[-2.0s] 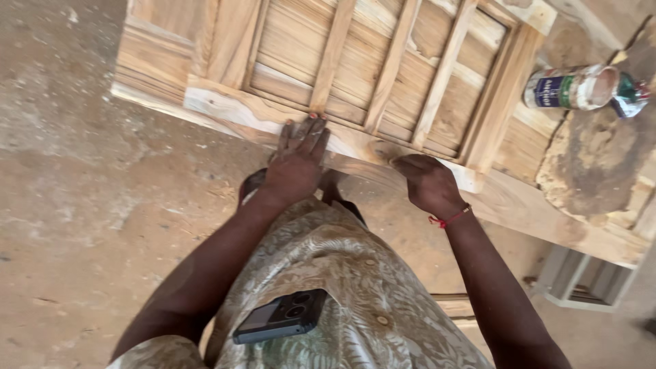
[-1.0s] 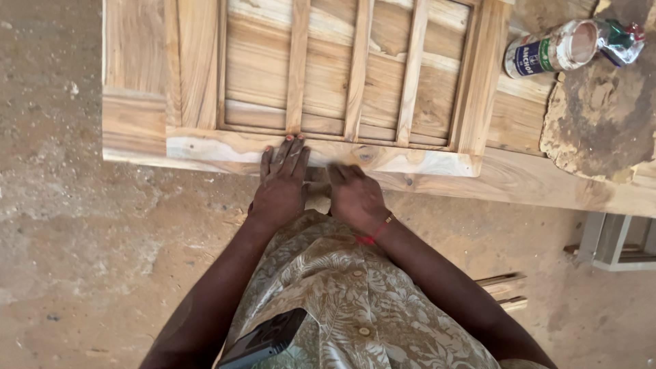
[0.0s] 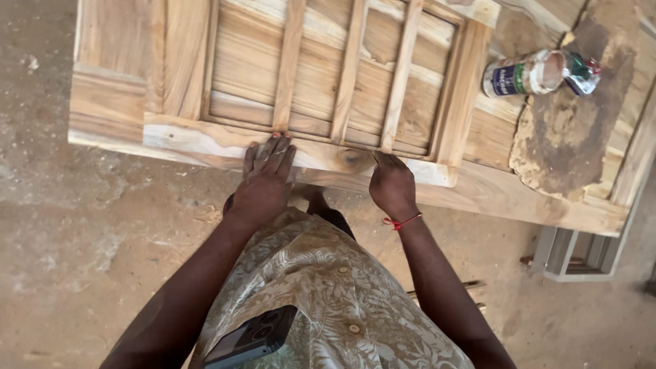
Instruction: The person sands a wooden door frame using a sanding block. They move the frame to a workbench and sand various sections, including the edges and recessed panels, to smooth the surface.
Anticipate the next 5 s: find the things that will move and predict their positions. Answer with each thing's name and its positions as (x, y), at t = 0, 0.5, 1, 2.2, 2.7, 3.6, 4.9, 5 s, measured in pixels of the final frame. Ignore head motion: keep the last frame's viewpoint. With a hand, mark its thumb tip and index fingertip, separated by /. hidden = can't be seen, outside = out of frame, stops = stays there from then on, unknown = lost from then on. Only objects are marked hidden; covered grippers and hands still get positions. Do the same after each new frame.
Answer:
wide wooden frame with three slats: (323, 70) (323, 70) (323, 70) (323, 70) (323, 70) (353, 67) outside outside
small flat metal scraper: (379, 156) (340, 171) (356, 163) (551, 166) hidden hidden hidden hidden
left hand: (296, 178)/(291, 145) (288, 180)/(291, 145) (292, 183)/(292, 145) (353, 169)/(341, 153) (335, 210)/(320, 202) (277, 156)/(279, 123) outside outside
right hand: (379, 167)/(372, 149) (342, 196)/(339, 168) (362, 187)/(353, 166) (551, 171)/(562, 169) (531, 141)/(533, 135) (435, 135)/(453, 139) outside outside

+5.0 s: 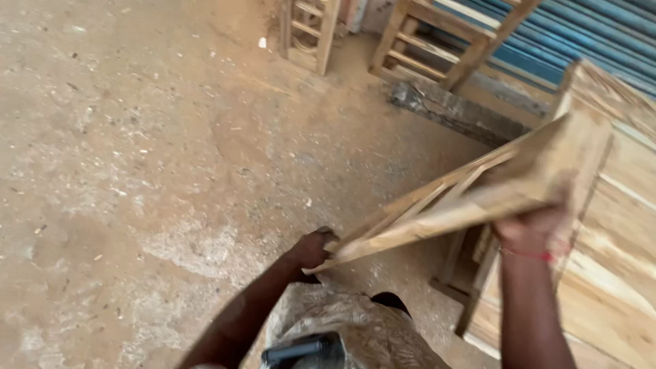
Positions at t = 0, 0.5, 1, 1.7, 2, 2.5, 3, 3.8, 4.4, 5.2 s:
wide wooden frame with three slats: (461, 195) (407, 86) (418, 25) outside outside (434, 17) (420, 19) (392, 35) stops
narrow wooden frame with arched cutout: (308, 26) (308, 26) (308, 26) (308, 26) (308, 26) (308, 26) (308, 26) (308, 26) (320, 9) (308, 53)
left hand: (332, 259)/(338, 239) (209, 249)/(195, 249) (253, 61)/(251, 60) outside outside outside outside outside outside outside
right hand: (565, 175)/(534, 158) (454, 72)/(433, 68) outside outside outside outside outside outside (394, 42)/(402, 43) (333, 145)/(344, 147)

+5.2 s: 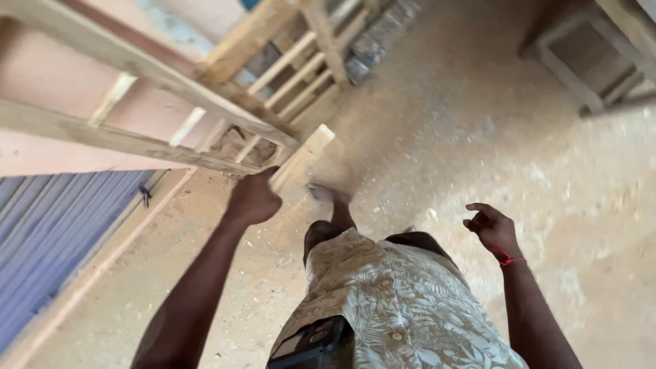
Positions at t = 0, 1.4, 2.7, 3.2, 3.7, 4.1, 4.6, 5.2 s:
narrow wooden frame with arched cutout: (292, 169) outside outside outside outside outside outside outside
left hand: (273, 199)/(279, 168) outside (651, 155)/(611, 153) outside outside outside outside outside
right hand: (467, 225)/(469, 211) outside outside outside outside outside outside outside

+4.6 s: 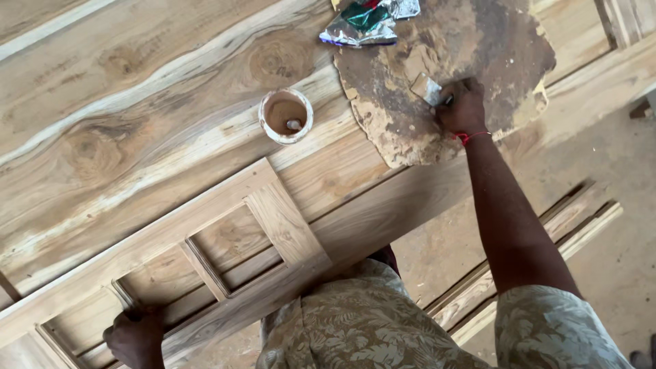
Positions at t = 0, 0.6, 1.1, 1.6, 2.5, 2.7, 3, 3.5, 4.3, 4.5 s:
narrow wooden frame with arched cutout: (123, 299) (135, 297) (144, 305) (142, 305) (144, 304) (146, 300) (134, 307) (134, 306) (143, 304) (143, 304)
small flat metal scraper: (428, 90) (444, 44) (429, 45) (416, 54) (425, 72) (417, 54) (433, 76) (237, 198) (275, 203) (269, 201)
left hand: (141, 301)/(135, 317) (149, 305)/(141, 317) (151, 315)/(145, 321) (154, 314)/(147, 322) (154, 316)/(146, 324) (160, 312)/(151, 319) (152, 304)/(153, 314) (159, 301)/(146, 304) stops
right hand: (438, 110)/(444, 98) (465, 52)/(448, 38) (449, 54)/(432, 42) (436, 75)/(416, 64) (446, 76)/(427, 71) (436, 68)/(419, 62) (446, 81)/(437, 76) (274, 207)/(249, 195) (304, 184)/(280, 189) (303, 193)/(277, 190)

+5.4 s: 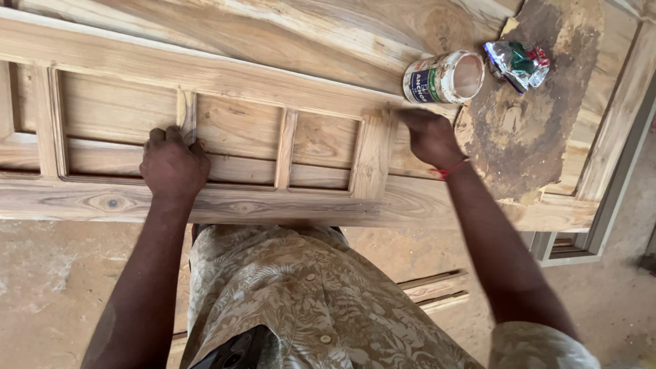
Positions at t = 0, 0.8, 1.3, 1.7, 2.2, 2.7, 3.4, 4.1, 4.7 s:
small flat metal scraper: (393, 113) (391, 98) (381, 109) (362, 196) (349, 209) (367, 202) (365, 219) (383, 215) (358, 225)
left hand: (199, 143)/(178, 135) (199, 145)/(179, 136) (197, 145)/(178, 137) (198, 145)/(178, 136) (198, 141)/(177, 138) (197, 143)/(177, 137) (241, 84)/(235, 59) (159, 208)/(187, 182) (190, 196)/(202, 182)
right hand: (415, 127)/(395, 115) (410, 117)/(392, 103) (397, 126)/(379, 107) (378, 210)/(362, 194) (365, 228)/(347, 209) (383, 221)/(368, 201) (377, 239)/(363, 224) (398, 235)/(382, 218) (372, 247)/(360, 223)

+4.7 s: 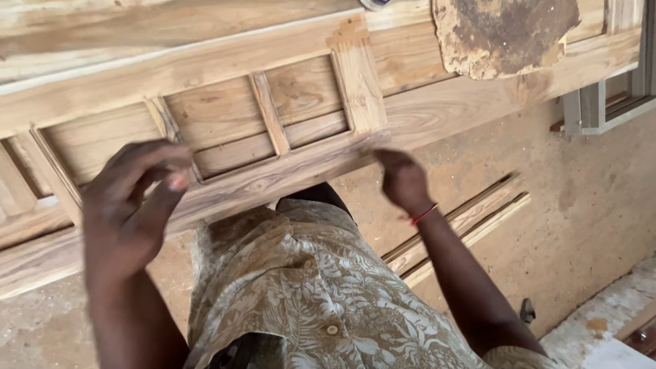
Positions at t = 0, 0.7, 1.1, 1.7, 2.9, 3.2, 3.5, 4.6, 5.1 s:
small flat metal scraper: (369, 153) (341, 158) (337, 164) (301, 175) (327, 170) (346, 144) (357, 134) (364, 125) (391, 121)
left hand: (179, 174)/(183, 158) (213, 166)/(208, 158) (204, 167)/(204, 161) (202, 169)/(204, 163) (205, 171)/(206, 165) (205, 169)/(206, 163) stops
right hand: (391, 167)/(370, 149) (356, 179)/(341, 160) (355, 179)/(334, 167) (316, 195)/(298, 179) (349, 178)/(325, 162) (368, 158)/(348, 145) (380, 154)/(357, 141) (383, 142)/(362, 130) (403, 130)/(385, 120)

